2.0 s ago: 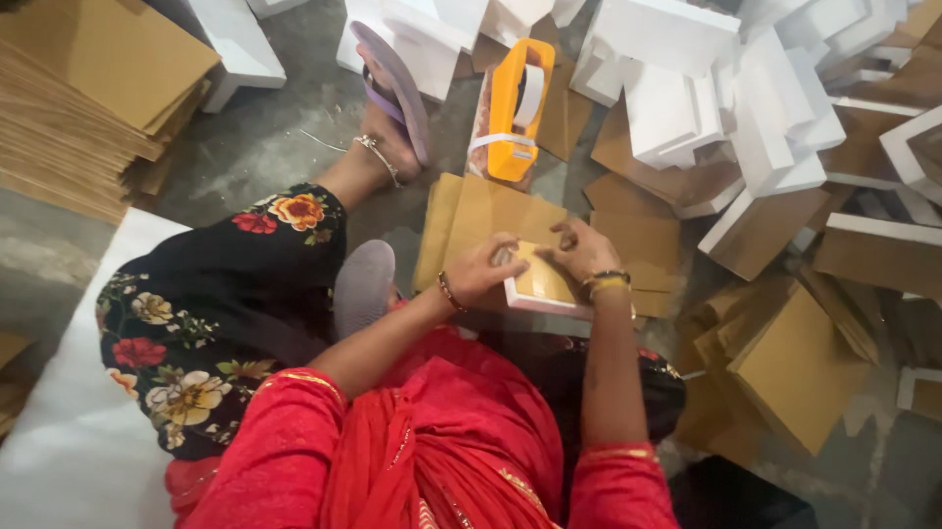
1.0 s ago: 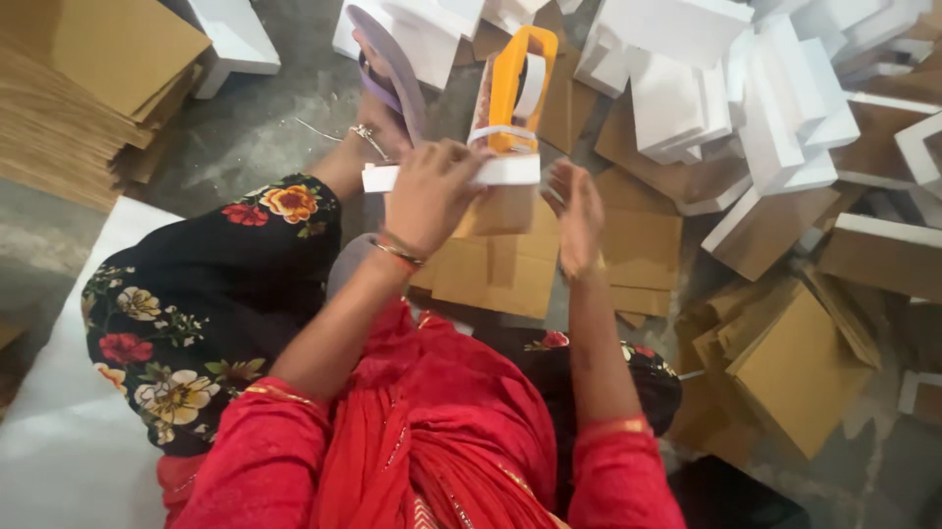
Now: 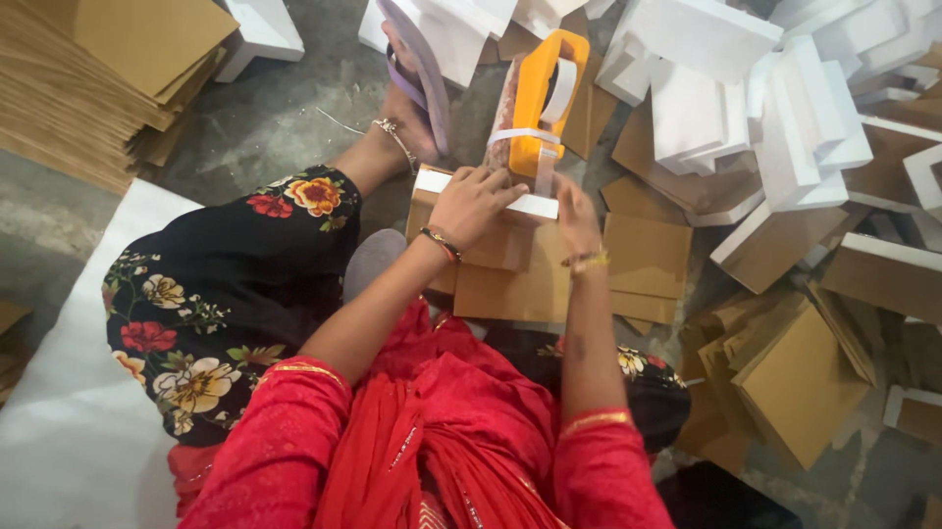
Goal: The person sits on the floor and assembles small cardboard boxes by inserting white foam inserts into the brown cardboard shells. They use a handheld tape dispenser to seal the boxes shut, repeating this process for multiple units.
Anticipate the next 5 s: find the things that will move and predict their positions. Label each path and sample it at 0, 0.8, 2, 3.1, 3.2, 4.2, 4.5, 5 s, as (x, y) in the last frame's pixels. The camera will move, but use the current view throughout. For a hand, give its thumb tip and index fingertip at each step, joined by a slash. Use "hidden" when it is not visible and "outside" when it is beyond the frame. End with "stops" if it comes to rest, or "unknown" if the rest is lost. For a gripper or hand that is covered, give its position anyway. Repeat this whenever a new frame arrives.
cardboard-covered foam corner piece: (480, 217) (493, 229) (559, 241) (558, 270) (559, 273) hidden hidden (924, 503)
white L-shaped foam insert: (686, 121) (686, 121) (686, 121) (686, 121) (686, 121) (679, 117) (675, 124) (682, 171)
large creased cardboard sheet: (512, 273) (512, 273) (512, 273) (512, 273) (512, 273) (548, 253) stops
left hand: (498, 203)/(523, 186) (473, 203)/(483, 159) (503, 224)/(513, 198) (524, 261)/(540, 252) (523, 266)/(541, 262) (523, 239)/(522, 207) (523, 240)/(521, 209) (503, 233)/(501, 196)
right hand: (563, 183)/(542, 178) (574, 142)/(567, 142) (561, 194)/(562, 197) (556, 246)/(593, 222) (563, 242)/(592, 226) (656, 176)/(677, 150) (644, 172)/(674, 146) (671, 252)/(700, 239)

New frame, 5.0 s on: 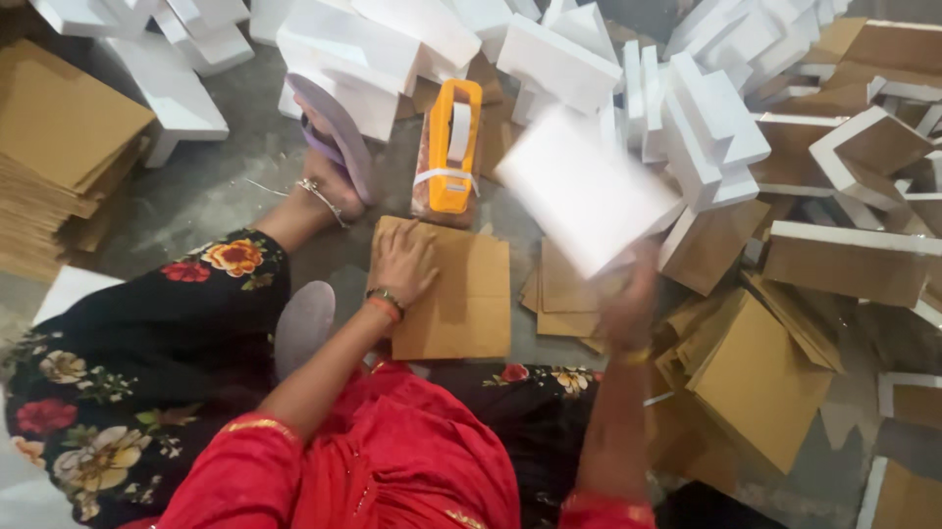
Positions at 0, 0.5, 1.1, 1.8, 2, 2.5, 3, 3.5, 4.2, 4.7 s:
white L-shaped foam insert: (586, 191) (484, 265) (451, 333) (438, 330) (454, 325) (441, 312) (441, 311) (445, 309) (449, 279) (402, 250)
small brown cardboard sheet: (574, 279) (574, 279) (574, 279) (574, 279) (574, 279) (574, 282) (550, 293) (427, 339) (434, 307) (388, 284)
large creased cardboard sheet: (450, 291) (422, 299) (424, 281) (442, 267) (456, 268) (452, 260) (432, 263) hidden hidden hidden
left hand: (438, 274)/(429, 238) (421, 280)/(410, 235) (420, 283)/(419, 237) (429, 324)/(445, 274) (426, 321)/(440, 291) (416, 307)/(428, 275) (418, 308)/(430, 275) (395, 319)/(435, 281) (415, 288)/(431, 257) (424, 260)/(439, 232)
right hand: (589, 269)/(609, 253) (497, 291)/(524, 248) (480, 327)/(480, 300) (464, 328)/(460, 286) (554, 261)/(547, 230) (571, 296)/(587, 250) (554, 297)/(573, 263) (455, 322)/(448, 313) (485, 273)/(504, 247) (476, 218)/(469, 212)

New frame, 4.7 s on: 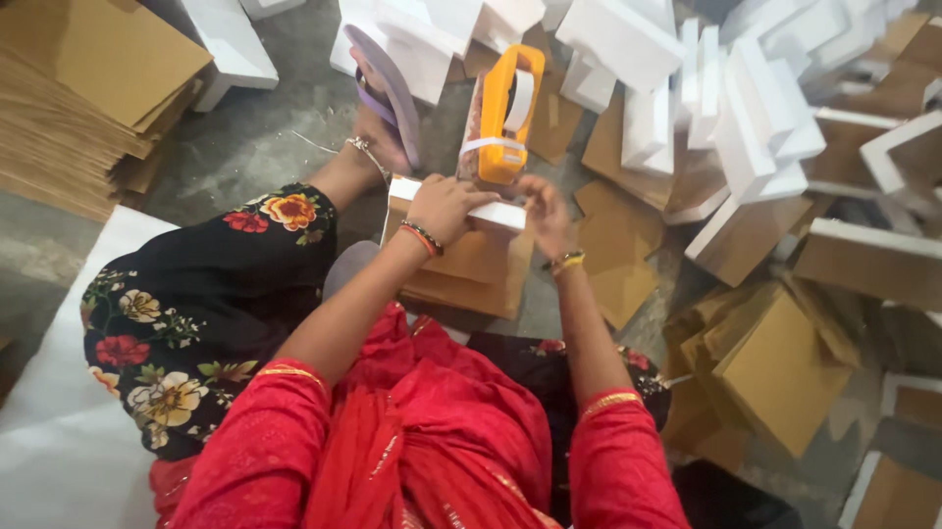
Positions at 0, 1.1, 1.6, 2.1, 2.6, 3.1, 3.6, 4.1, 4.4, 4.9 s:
white L-shaped foam insert: (458, 213) (458, 219) (462, 220) (462, 222) (462, 222) (473, 210) (544, 237) stops
small brown cardboard sheet: (453, 242) (454, 252) (457, 251) (460, 253) (459, 254) (465, 240) (532, 264) stops
left hand: (476, 226)/(495, 199) (481, 230)/(496, 204) (479, 226)/(500, 203) (482, 233)/(501, 204) (481, 234)/(496, 203) (418, 201)/(424, 180) (485, 232)/(503, 205) (503, 241)/(502, 207) (508, 243)/(506, 212) (489, 245)/(499, 215)
right hand: (530, 190)/(522, 183) (531, 136)/(525, 147) (507, 243)/(528, 211) (514, 209)/(508, 208) (505, 239)/(520, 207) (540, 202)/(542, 177) (532, 186)/(529, 183) (508, 246)/(506, 254) (498, 265)/(499, 267) (505, 205)/(520, 204)

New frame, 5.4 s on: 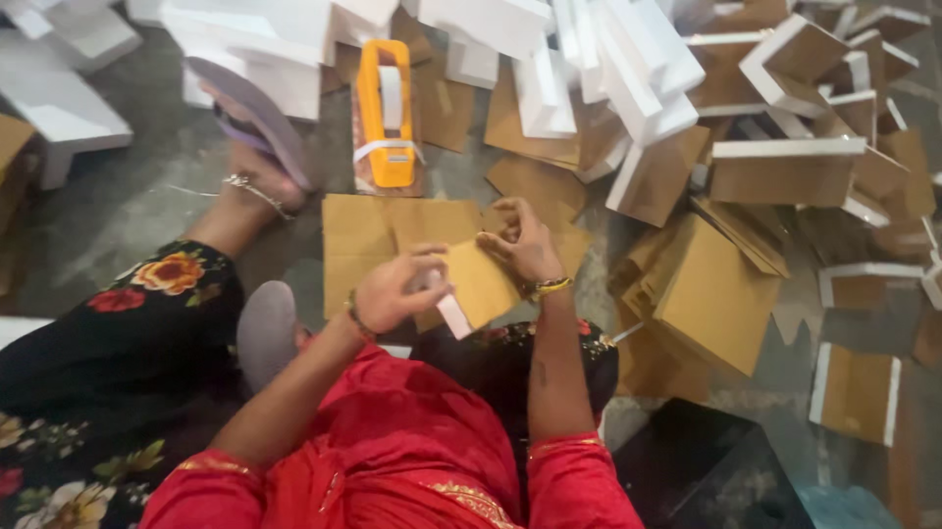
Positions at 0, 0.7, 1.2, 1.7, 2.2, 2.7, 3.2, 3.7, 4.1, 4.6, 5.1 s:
white L-shaped foam insert: (474, 287) (330, 216) (367, 208) (373, 211) (381, 232) (312, 203) (415, 229) (451, 236) (468, 218) (462, 217) (471, 223)
small brown cardboard sheet: (426, 254) (353, 242) (368, 246) (373, 248) (378, 260) (344, 228) (414, 259) (442, 263) (461, 248) (457, 247) (466, 252)
large creased cardboard sheet: (430, 235) (430, 235) (430, 235) (430, 235) (430, 235) (437, 260) (396, 266) stops
left hand: (437, 290)/(440, 267) (367, 216)/(359, 181) (394, 214)/(396, 184) (385, 205)/(399, 188) (386, 227)/(408, 205) (337, 205)/(341, 165) (429, 226)/(435, 201) (400, 242)/(397, 213) (416, 232)/(413, 205) (418, 236)/(410, 201) (420, 243)/(414, 215)
right hand: (477, 237)/(497, 206) (483, 194)/(472, 173) (430, 135)/(434, 150) (438, 186)/(438, 189) (438, 214)/(433, 199) (484, 254)/(504, 235) (488, 199)/(484, 196) (404, 137)/(419, 146) (435, 230)/(432, 226) (427, 245)/(426, 247) (437, 180)/(452, 176)

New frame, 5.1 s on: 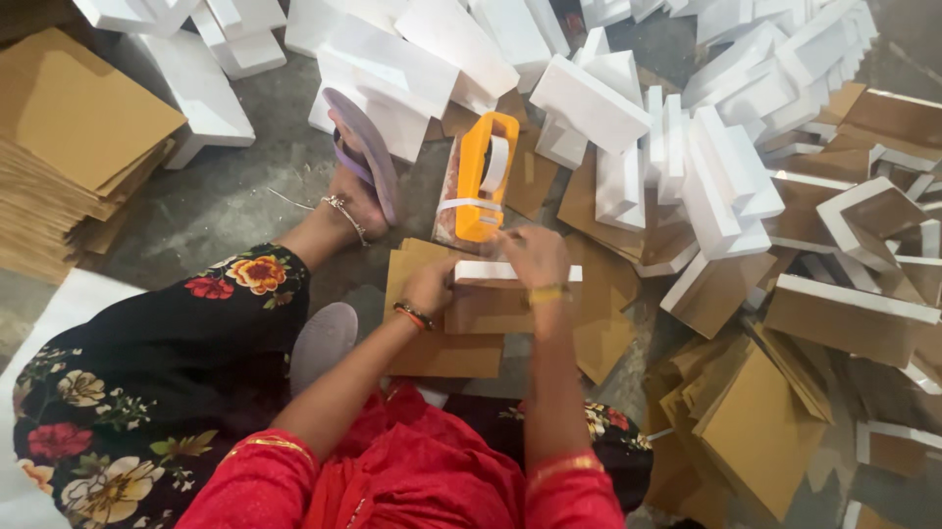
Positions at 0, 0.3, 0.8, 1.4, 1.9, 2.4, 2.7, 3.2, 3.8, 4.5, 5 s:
white L-shaped foam insert: (515, 282) (514, 282) (504, 314) hidden hidden hidden hidden hidden hidden hidden hidden
white L-shaped foam insert: (717, 188) (717, 188) (717, 188) (717, 188) (657, 212) (439, 357) (437, 341) (442, 339) (445, 325) (445, 306) (445, 305)
small brown cardboard sheet: (601, 326) (601, 326) (601, 326) (601, 326) (601, 326) (601, 326) (601, 326) (601, 326) (601, 326) (573, 297) (577, 300)
large creased cardboard sheet: (447, 316) (447, 316) (447, 316) (436, 303) (439, 307) (437, 277) (444, 271) (450, 275) (445, 297) stops
left hand: (463, 291)/(463, 263) (468, 287)/(475, 263) (459, 314)/(469, 297) (449, 298)/(444, 275) (443, 294)/(440, 271) (410, 268)/(390, 231) (409, 268)/(388, 234) (412, 258)/(397, 239) (416, 318)/(430, 291) (418, 296)/(431, 268) (419, 292)/(432, 264)
right hand: (496, 238)/(509, 237) (482, 250)/(488, 250) (522, 304)/(524, 284) (736, 252)/(747, 242) (650, 281)/(698, 270) (489, 320)/(482, 281) (443, 329)/(444, 308) (437, 328)/(448, 296) (530, 275)/(539, 248) (583, 299)/(609, 272) (582, 305)/(608, 274)

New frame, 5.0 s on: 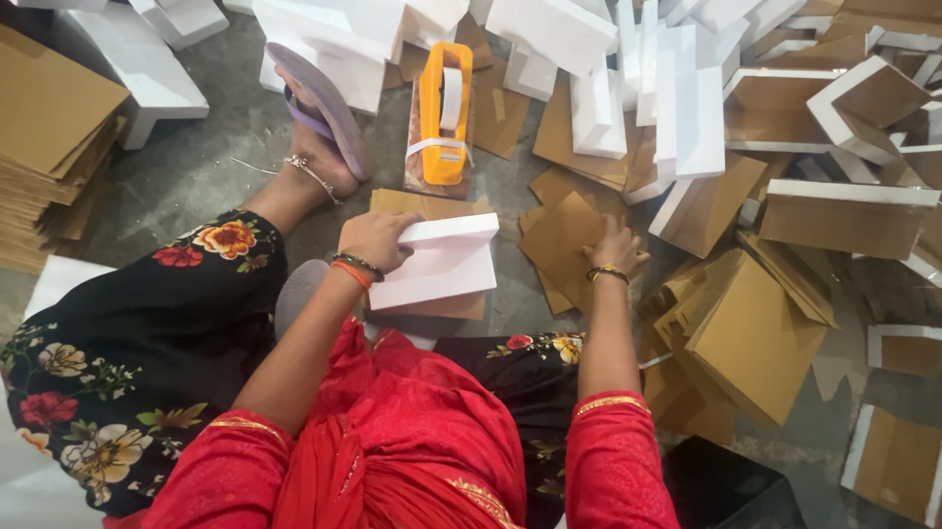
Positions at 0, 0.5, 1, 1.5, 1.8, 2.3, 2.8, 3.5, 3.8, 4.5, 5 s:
white L-shaped foam insert: (434, 260) (435, 260) (437, 259) (436, 259) (437, 260) (437, 261) (429, 265) (444, 259) (416, 262) (451, 250) (439, 260)
small brown cardboard sheet: (574, 247) (576, 243) (574, 245) (574, 246) (575, 246) (576, 245) (675, 217) (779, 248) (460, 295) (432, 283) (437, 289)
left hand: (409, 251)/(419, 221) (411, 251)/(419, 222) (413, 250)/(421, 222) (412, 251)/(422, 222) (412, 250)/(421, 223) (413, 251)/(421, 223) (404, 259)/(421, 225) (418, 246)/(429, 220) (415, 258)/(432, 233) (407, 262)/(433, 232) (396, 272)/(425, 238)
right hand: (582, 252)/(606, 218) (581, 250)/(611, 217) (583, 248)/(605, 219) (584, 246)/(604, 220) (583, 248)/(604, 220) (578, 248)/(604, 221) (655, 220)/(671, 205) (732, 228)/(730, 206) (478, 292)/(477, 244) (428, 277)/(420, 258) (512, 292)/(525, 235)

